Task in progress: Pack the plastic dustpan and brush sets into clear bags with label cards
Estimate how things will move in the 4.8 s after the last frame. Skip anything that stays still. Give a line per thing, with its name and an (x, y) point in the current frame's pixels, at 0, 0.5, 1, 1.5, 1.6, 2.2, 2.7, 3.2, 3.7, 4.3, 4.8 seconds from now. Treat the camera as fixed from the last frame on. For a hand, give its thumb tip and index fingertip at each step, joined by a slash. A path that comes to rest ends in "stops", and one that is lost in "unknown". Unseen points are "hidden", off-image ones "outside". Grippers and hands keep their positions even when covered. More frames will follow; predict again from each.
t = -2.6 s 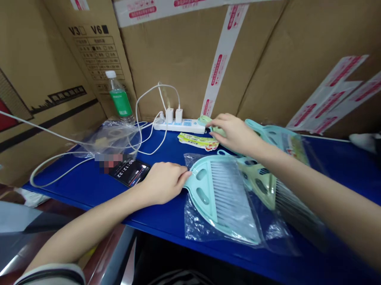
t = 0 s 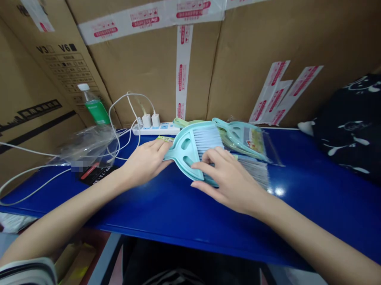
light blue brush: (195, 147) (216, 150) (234, 164) (248, 171) stops
light blue dustpan: (195, 152) (213, 142) (185, 126) (197, 130) (199, 129) (205, 132) (200, 131) stops
light blue brush: (243, 135) (243, 135) (243, 135) (242, 132) (244, 132) (248, 132) (248, 132) (195, 154) (183, 172) (179, 173) (176, 170)
light blue dustpan: (243, 139) (243, 139) (243, 139) (242, 135) (244, 135) (248, 135) (248, 135) (195, 158) (184, 177) (180, 178) (177, 175)
clear plastic bag: (257, 142) (257, 142) (257, 142) (254, 135) (256, 136) (262, 134) (261, 136) (203, 164) (191, 181) (187, 181) (186, 178)
yellow label card: (255, 139) (255, 139) (255, 139) hidden hidden hidden hidden (211, 150) (199, 173) (194, 173) (191, 171)
left hand: (172, 159)/(172, 149) (186, 158)/(187, 148) (170, 126)/(169, 122) (178, 123)/(180, 122) (181, 123)/(183, 121) (184, 124)/(189, 121) (178, 122)/(177, 122) (175, 172)/(173, 138) (162, 177)/(170, 151) (159, 178)/(169, 151) (157, 176)/(165, 151)
right hand: (194, 178)/(194, 172) (201, 176)/(205, 175) (224, 180)/(234, 183) (234, 146)/(236, 137) (236, 146)/(236, 139) (241, 147)/(248, 147) (252, 140)/(250, 144) (205, 183)/(200, 189) (205, 190)/(208, 185) (203, 194)/(211, 207) (202, 184)/(203, 190)

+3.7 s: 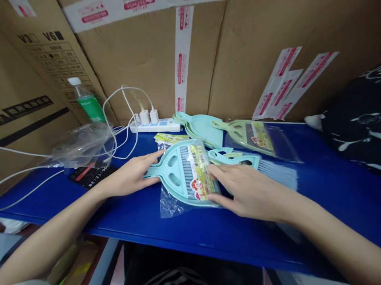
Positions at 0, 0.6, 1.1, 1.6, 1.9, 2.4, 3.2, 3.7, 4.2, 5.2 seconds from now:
light blue brush: (183, 170) (177, 172) (175, 169) (177, 178) (176, 181) (178, 185) (174, 189) (165, 197) (162, 165) (195, 147)
light blue dustpan: (185, 176) (177, 177) (174, 175) (177, 183) (175, 186) (177, 191) (171, 195) (158, 204) (157, 172) (191, 154)
clear plastic bag: (192, 180) (186, 181) (184, 177) (189, 185) (192, 189) (194, 194) (187, 198) (175, 210) (175, 174) (69, 118)
yellow label card: (201, 172) (193, 172) (190, 170) (195, 180) (195, 184) (198, 188) (227, 158) (171, 141) hidden hidden
left hand: (161, 178)/(170, 149) (158, 179)/(168, 150) (155, 177)/(163, 150) (155, 181)/(165, 154) (154, 180)/(166, 152) (154, 183)/(168, 155) (146, 187)/(162, 159) (141, 192)/(159, 166) (133, 169)/(149, 146) (43, 151)/(58, 131)
right hand: (208, 191)/(210, 185) (206, 196)/(215, 210) (204, 185)/(206, 191) (212, 176)/(202, 173) (214, 173)/(214, 178) (202, 172)/(215, 182) (220, 149)/(210, 143) (173, 136)/(166, 133) (193, 164)/(199, 164) (213, 152)/(209, 137)

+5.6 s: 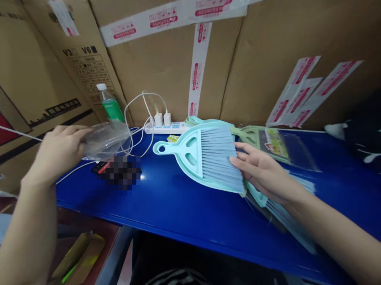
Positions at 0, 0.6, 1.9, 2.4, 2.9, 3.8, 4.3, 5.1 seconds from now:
light blue brush: (201, 154) (220, 150) (270, 179) stops
light blue dustpan: (202, 159) (221, 156) (220, 130) stops
green brush with gray bristles: (260, 139) (260, 139) (269, 136) (265, 137) (265, 119) (198, 169) (195, 169) (195, 172)
green dustpan: (261, 142) (261, 142) (269, 139) (266, 141) (265, 124) (199, 174) (196, 174) (196, 178)
clear plastic bag: (286, 147) (286, 147) (286, 138) (284, 140) (281, 122) (210, 179) (207, 180) (205, 182)
yellow label card: (275, 142) (275, 142) (284, 136) (282, 140) (287, 119) (220, 167) (217, 167) (215, 171)
left hand: (96, 141)/(103, 134) (194, 164)/(189, 150) (201, 121)/(207, 117) (234, 130)/(238, 127) (237, 118)/(235, 111) (167, 169)/(172, 161) (167, 169)/(170, 162) (166, 173)/(170, 165)
right hand: (227, 156)/(218, 143) (222, 182)/(221, 175) (275, 144)/(280, 151) (286, 152)/(288, 155) unknown

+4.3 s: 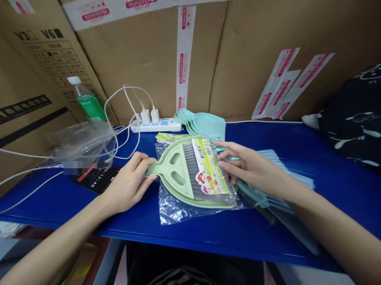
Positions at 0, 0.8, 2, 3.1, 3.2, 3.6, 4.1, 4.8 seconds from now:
light blue brush: (262, 178) (262, 178) (262, 178) (269, 180) (269, 178) (287, 177) (263, 161) (284, 157)
green brush with gray bristles: (186, 169) (184, 173) (173, 182) (170, 179) (169, 180) (170, 180) (171, 181) (173, 189)
green dustpan: (187, 175) (185, 179) (174, 188) (171, 186) (170, 186) (171, 186) (172, 187) (175, 195)
clear plastic bag: (198, 180) (195, 183) (180, 192) (184, 188) (184, 188) (184, 188) (185, 189) (190, 197)
yellow label card: (208, 166) (205, 170) (169, 140) stops
green brush with gray bristles: (231, 177) (231, 177) (231, 177) (231, 177) (231, 177) (231, 177) (247, 179) (273, 183)
light blue brush: (222, 170) (222, 170) (222, 170) (222, 170) (222, 170) (222, 170) (222, 170) (255, 174)
left hand: (154, 173)/(157, 164) (154, 176)/(158, 167) (149, 185)/(150, 181) (146, 181)/(148, 181) (146, 181)/(148, 181) (146, 180)/(147, 180) (146, 180)/(148, 180) (150, 185)/(152, 184)
right hand: (216, 162)/(203, 142) (210, 170)/(204, 150) (182, 134)/(177, 133) (248, 149)/(252, 158) (246, 153)/(251, 157) (251, 160)/(240, 155) (209, 156)/(208, 149) (234, 161)/(224, 155)

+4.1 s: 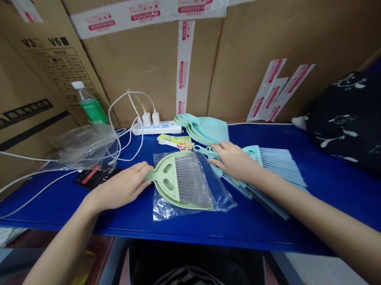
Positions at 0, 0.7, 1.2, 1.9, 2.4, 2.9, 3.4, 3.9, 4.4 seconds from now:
light blue brush: (260, 160) (278, 155) (298, 166) (298, 166) (298, 166) (298, 166) (298, 166) (298, 166) hidden
green brush with gray bristles: (177, 179) (181, 186) (181, 181) (185, 173) (196, 157) (188, 167) (192, 163) (220, 152) (306, 125)
green dustpan: (179, 184) (183, 192) (183, 186) (186, 178) (197, 162) (190, 173) (194, 169) (213, 144) (238, 120)
clear plastic bag: (190, 186) (196, 193) (195, 188) (196, 179) (104, 137) (93, 141) (84, 144) stops
green brush with gray bristles: (252, 174) (269, 179) (276, 177) stops
light blue brush: (223, 172) (252, 171) hidden hidden hidden hidden hidden (257, 169) (257, 169)
left hand: (153, 179)/(153, 180) (156, 184)/(158, 184) (156, 180)/(158, 177) (159, 180)/(168, 162) (73, 169)/(89, 153) unknown
right hand: (210, 156)/(208, 149) (234, 160)/(223, 154) (211, 168)/(211, 176) (203, 168)/(199, 164) (212, 154)/(203, 148) (206, 162)/(199, 155) (219, 153)/(212, 142) (209, 176)/(216, 178) (276, 133)/(279, 142)

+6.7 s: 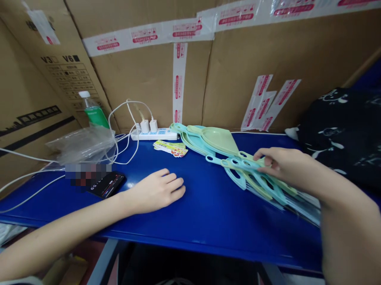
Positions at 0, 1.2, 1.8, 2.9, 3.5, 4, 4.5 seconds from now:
green brush with gray bristles: (277, 173) (258, 171) (295, 186) stops
left hand: (175, 190)/(181, 189) (171, 200)/(176, 201) (171, 201)/(176, 200) (179, 203)/(167, 204) (178, 202)/(163, 203) (173, 194)/(162, 198) (168, 189)/(161, 194)
right hand: (258, 164)/(253, 166) (227, 167)/(233, 159) (215, 169)/(222, 179) (215, 176)/(200, 181) (205, 179)/(206, 187) (203, 178)/(205, 187) (201, 177)/(209, 186)

